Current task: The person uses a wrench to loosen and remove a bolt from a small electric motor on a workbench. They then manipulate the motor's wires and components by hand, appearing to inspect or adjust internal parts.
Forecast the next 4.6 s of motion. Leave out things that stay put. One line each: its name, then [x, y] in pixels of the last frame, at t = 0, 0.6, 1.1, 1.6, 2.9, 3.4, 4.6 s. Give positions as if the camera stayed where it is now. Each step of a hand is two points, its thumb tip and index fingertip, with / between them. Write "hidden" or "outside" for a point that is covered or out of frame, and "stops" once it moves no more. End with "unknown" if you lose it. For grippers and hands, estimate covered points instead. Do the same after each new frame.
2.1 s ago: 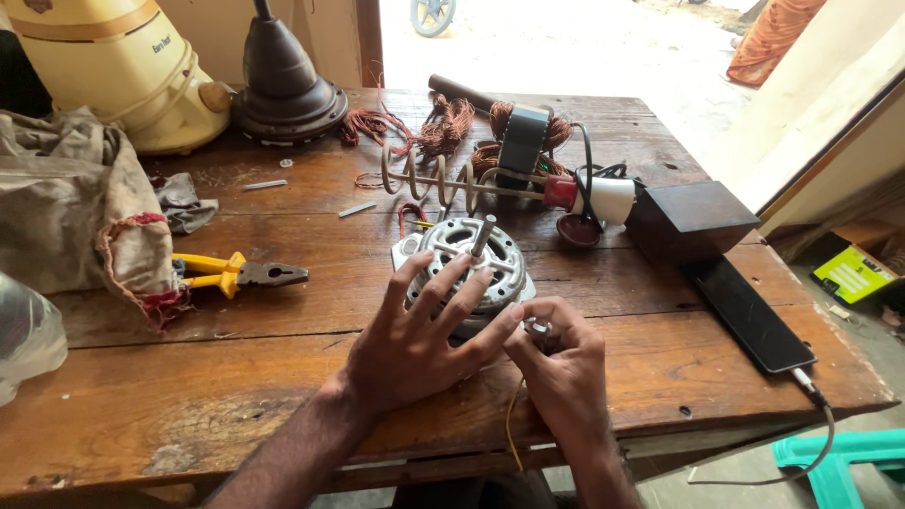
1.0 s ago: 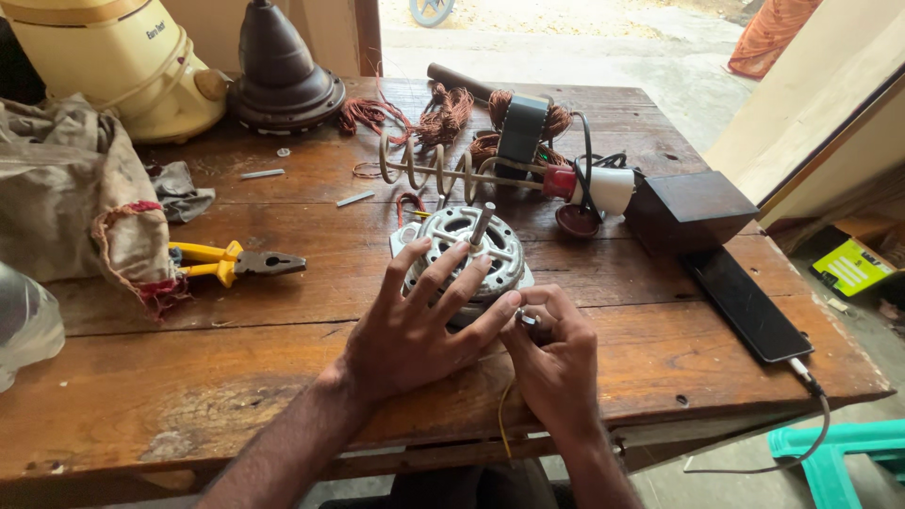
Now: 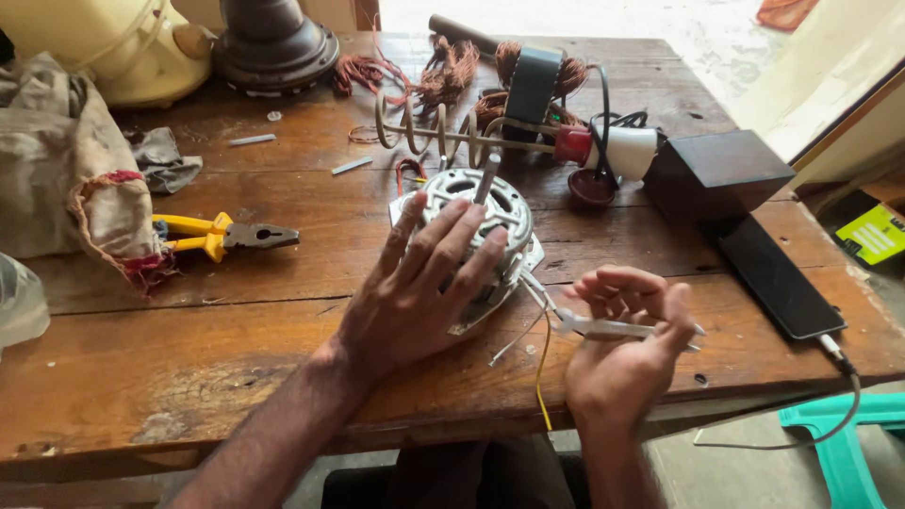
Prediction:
silver open-ended wrench: [622, 329] [571, 319] [546, 340] [553, 325] [562, 297] [556, 303] [552, 309]
left hand: [485, 274]/[498, 234] [504, 304]/[490, 235] [508, 315]/[489, 240] [502, 304]/[490, 239] [491, 295]/[496, 250] [490, 291]/[498, 248] [499, 295]/[499, 247]
right hand: [692, 299]/[616, 288] [574, 293]/[548, 302] [517, 325]/[526, 317] [521, 306]/[529, 295] [513, 285]/[520, 279] [511, 282]/[519, 275] [508, 280]/[521, 271]

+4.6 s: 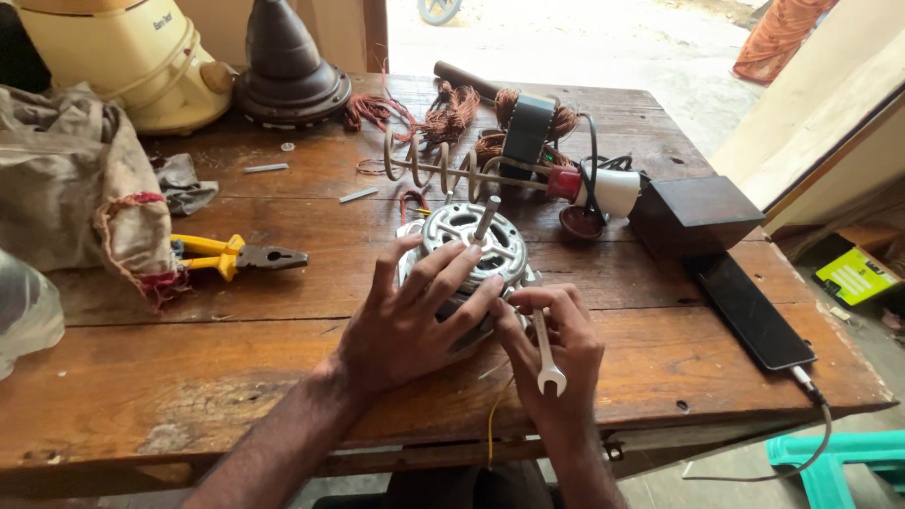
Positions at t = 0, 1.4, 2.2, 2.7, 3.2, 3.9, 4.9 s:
silver open-ended wrench: [543, 336] [599, 345] [588, 341] [570, 325] [563, 328] [555, 321] [555, 310]
left hand: [493, 322]/[495, 275] [367, 243]/[302, 179] [303, 197]/[275, 193] [170, 221]/[172, 211] [500, 326]/[502, 244] [486, 298]/[487, 246] [488, 307]/[478, 261]
right hand: [502, 307]/[514, 299] [583, 307]/[569, 299] [558, 309]/[560, 295] [552, 303]/[545, 287] [534, 304]/[534, 299] [530, 302]/[539, 280] [525, 291]/[530, 302]

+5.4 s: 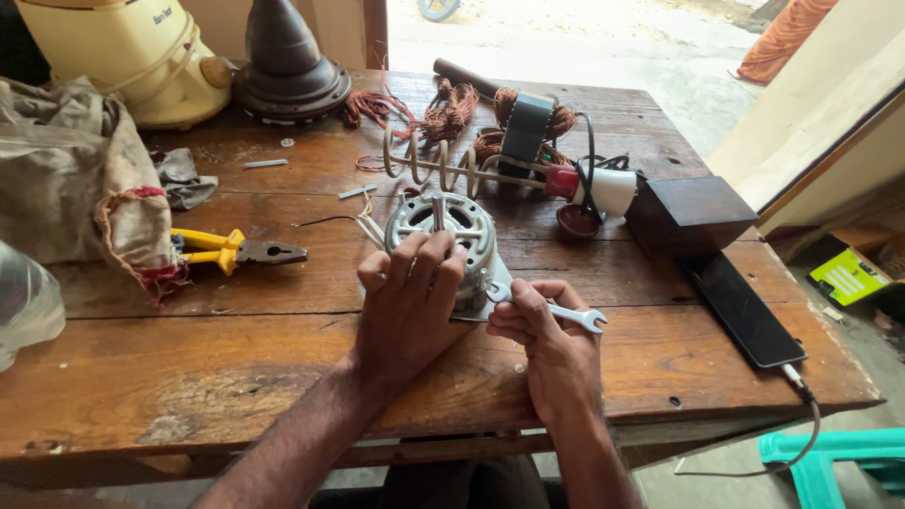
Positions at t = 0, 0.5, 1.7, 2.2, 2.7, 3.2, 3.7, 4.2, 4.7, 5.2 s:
small silver electric motor: [440, 253] [442, 253] [458, 263] [458, 263] [459, 261] [457, 261] [457, 266] [455, 268] stops
silver open-ended wrench: [546, 307] [544, 272] [542, 321] [535, 323] [535, 322] [532, 321] [573, 323] [574, 324] [588, 324] [625, 324]
left hand: [479, 299]/[462, 256] [478, 295]/[465, 253] [476, 307]/[488, 274] [487, 309]/[493, 272] [492, 325]/[493, 269] [489, 310]/[498, 270] [507, 327]/[506, 279] [515, 310]/[508, 295] [467, 301]/[452, 314] [434, 207]/[431, 200]
right hand: [523, 287]/[519, 292] [515, 269]/[516, 261] [496, 316]/[516, 308] [502, 319]/[512, 308] [499, 317]/[512, 307] [503, 314]/[511, 304] [545, 306]/[538, 305] [546, 306]/[541, 307] [570, 305]/[580, 296] [597, 320]/[625, 297]

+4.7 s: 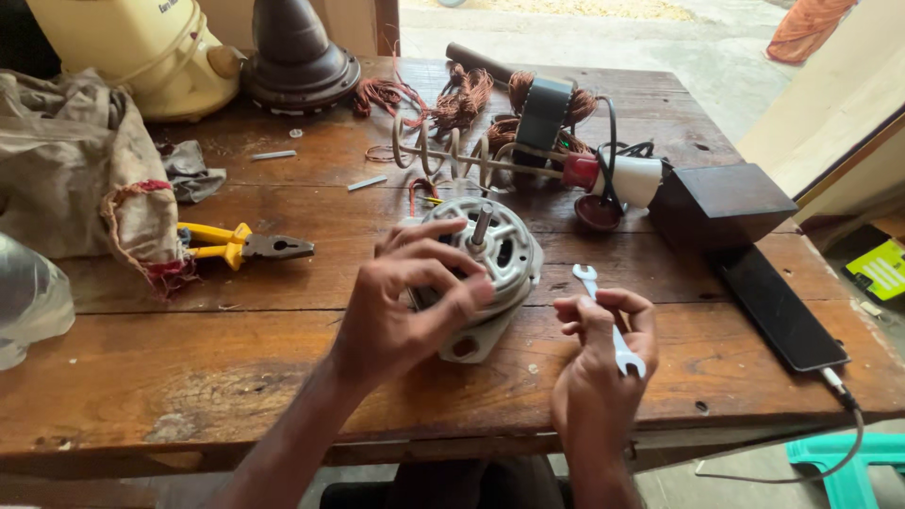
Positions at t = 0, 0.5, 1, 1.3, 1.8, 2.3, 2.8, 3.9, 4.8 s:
silver open-ended wrench: [608, 321] [648, 322] [602, 359] [566, 353] [549, 346] [553, 320] [552, 303] [576, 326] [571, 322]
left hand: [480, 296]/[464, 310] [445, 198]/[443, 190] [513, 370]/[497, 275] [508, 345]/[487, 260] [509, 342]/[486, 253] [501, 345]/[484, 257] [503, 344]/[497, 271] [517, 317]/[505, 308] [507, 367]/[510, 293]
right hand: [588, 300]/[600, 291] [617, 317]/[649, 293] [598, 350]/[604, 333] [555, 344]/[548, 333] [532, 335]/[528, 328] [556, 312]/[575, 288] [592, 300]/[573, 275] [621, 303]/[593, 310] [580, 315]/[602, 292]

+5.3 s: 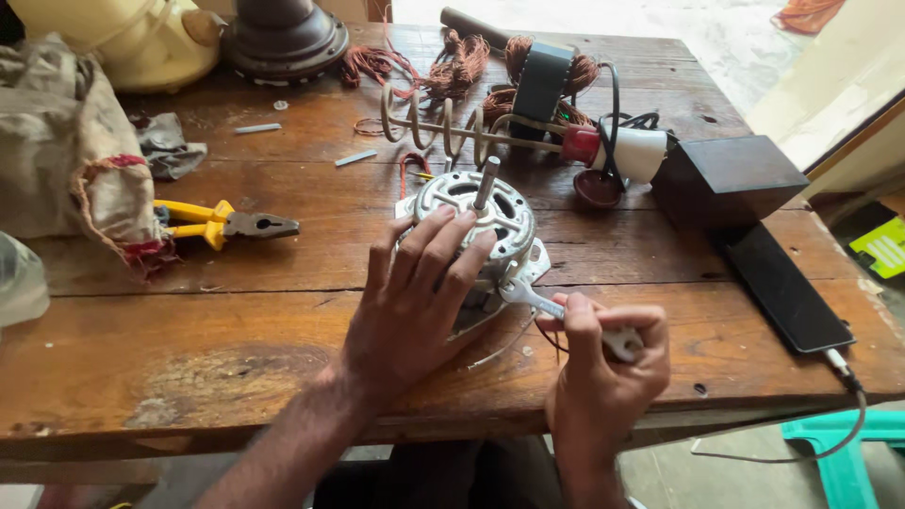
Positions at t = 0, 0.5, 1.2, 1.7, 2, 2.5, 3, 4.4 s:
silver open-ended wrench: [570, 317] [566, 337] [536, 350] [580, 288] [578, 281] [587, 295] [576, 315] [559, 298]
left hand: [508, 313]/[483, 236] [509, 314]/[489, 243] [507, 316]/[485, 242] [480, 293]/[493, 247] [497, 301]/[500, 249] [510, 319]/[490, 240] [506, 322]/[487, 235] [496, 320]/[472, 233]
right hand: [579, 299]/[600, 315] [575, 316]/[595, 350] [538, 353]/[552, 375] [604, 264]/[610, 257] [599, 275]/[591, 256] [600, 286]/[601, 286] [578, 304]/[600, 316] [559, 294]/[575, 258]

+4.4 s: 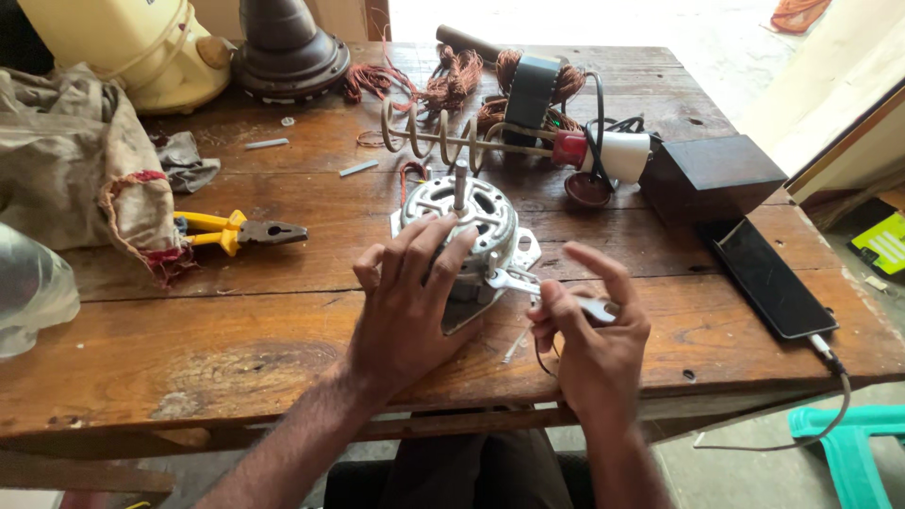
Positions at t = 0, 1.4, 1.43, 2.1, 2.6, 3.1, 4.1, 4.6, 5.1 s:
silver open-ended wrench: [553, 294] [555, 277] [554, 273] [577, 253] stops
left hand: [495, 318]/[469, 235] [493, 323]/[478, 243] [494, 323]/[479, 243] [505, 317]/[487, 246] [499, 312]/[495, 251] stops
right hand: [554, 291]/[569, 256] [558, 279]/[588, 240] [558, 279]/[587, 238] [521, 288]/[534, 286] [509, 294]/[518, 279] [507, 290]/[518, 280] [508, 290]/[520, 277] [516, 288]/[520, 279] [508, 287]/[520, 282]

